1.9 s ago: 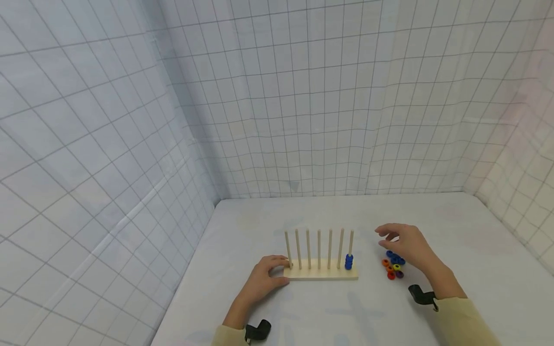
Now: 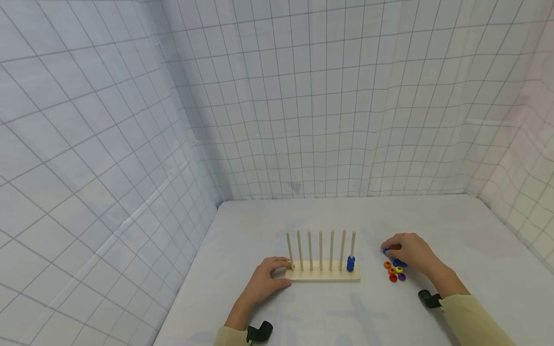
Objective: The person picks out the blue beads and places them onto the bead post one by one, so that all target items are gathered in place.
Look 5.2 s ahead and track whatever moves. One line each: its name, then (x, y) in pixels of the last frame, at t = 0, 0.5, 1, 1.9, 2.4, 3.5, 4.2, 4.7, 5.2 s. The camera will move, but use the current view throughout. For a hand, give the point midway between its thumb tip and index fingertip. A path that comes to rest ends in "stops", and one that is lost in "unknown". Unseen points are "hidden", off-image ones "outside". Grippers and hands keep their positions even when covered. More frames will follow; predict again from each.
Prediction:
blue ring bead: (386, 252) (386, 252) (385, 248) (381, 238) (374, 233) (363, 227) (357, 227) (353, 229) (353, 230)
right hand: (374, 251) (375, 253) (375, 249) (370, 240) (363, 236) (353, 230) (347, 230) (343, 232) (343, 234)

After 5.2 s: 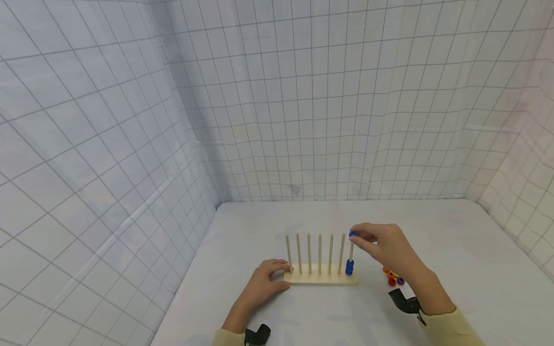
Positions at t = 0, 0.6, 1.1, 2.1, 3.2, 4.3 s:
blue ring bead: (352, 234) (353, 236) (352, 238) (352, 241) (351, 246) (352, 251)
right hand: (342, 237) (342, 239) (342, 240) (342, 243) (341, 249) (342, 254)

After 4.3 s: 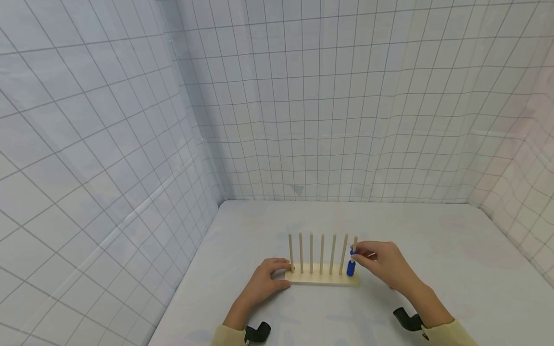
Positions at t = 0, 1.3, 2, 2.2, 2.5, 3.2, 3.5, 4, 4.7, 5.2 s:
right hand: (343, 255) (341, 261) (341, 265) (341, 265) (342, 265) (342, 265) (342, 263) (361, 255) (391, 254) (397, 262)

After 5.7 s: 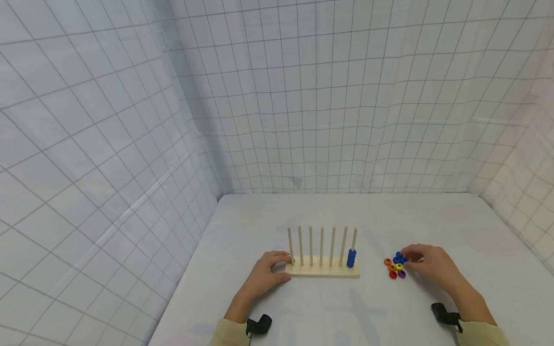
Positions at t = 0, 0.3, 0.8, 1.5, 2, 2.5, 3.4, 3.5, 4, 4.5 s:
blue ring bead: (403, 260) (404, 260) (404, 261) (404, 263) (406, 261) (406, 256) (400, 250) (397, 250) (387, 248) (384, 244)
right hand: (392, 260) (393, 262) (393, 263) (393, 264) (394, 262) (393, 258) (387, 251) (384, 250) (375, 250) (372, 245)

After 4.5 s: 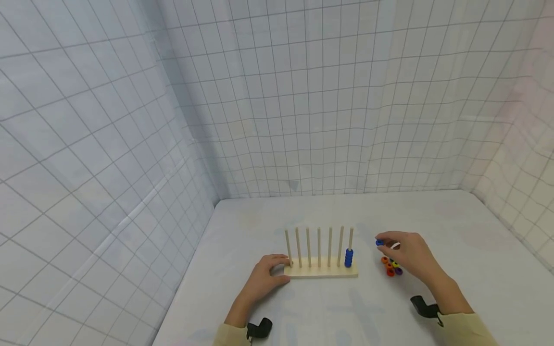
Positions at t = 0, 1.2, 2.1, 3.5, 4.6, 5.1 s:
blue ring bead: (380, 242) (369, 234) (361, 225) (351, 226) (351, 230) (351, 233)
right hand: (369, 244) (357, 235) (350, 226) (340, 227) (339, 230) (339, 232)

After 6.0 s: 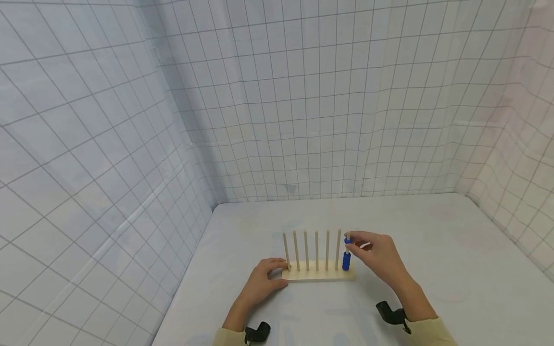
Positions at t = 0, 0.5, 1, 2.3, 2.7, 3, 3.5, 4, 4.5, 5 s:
right hand: (337, 241) (337, 243) (337, 247) (336, 251) (336, 252) (336, 251) (336, 252) (342, 248) (357, 244) (371, 243)

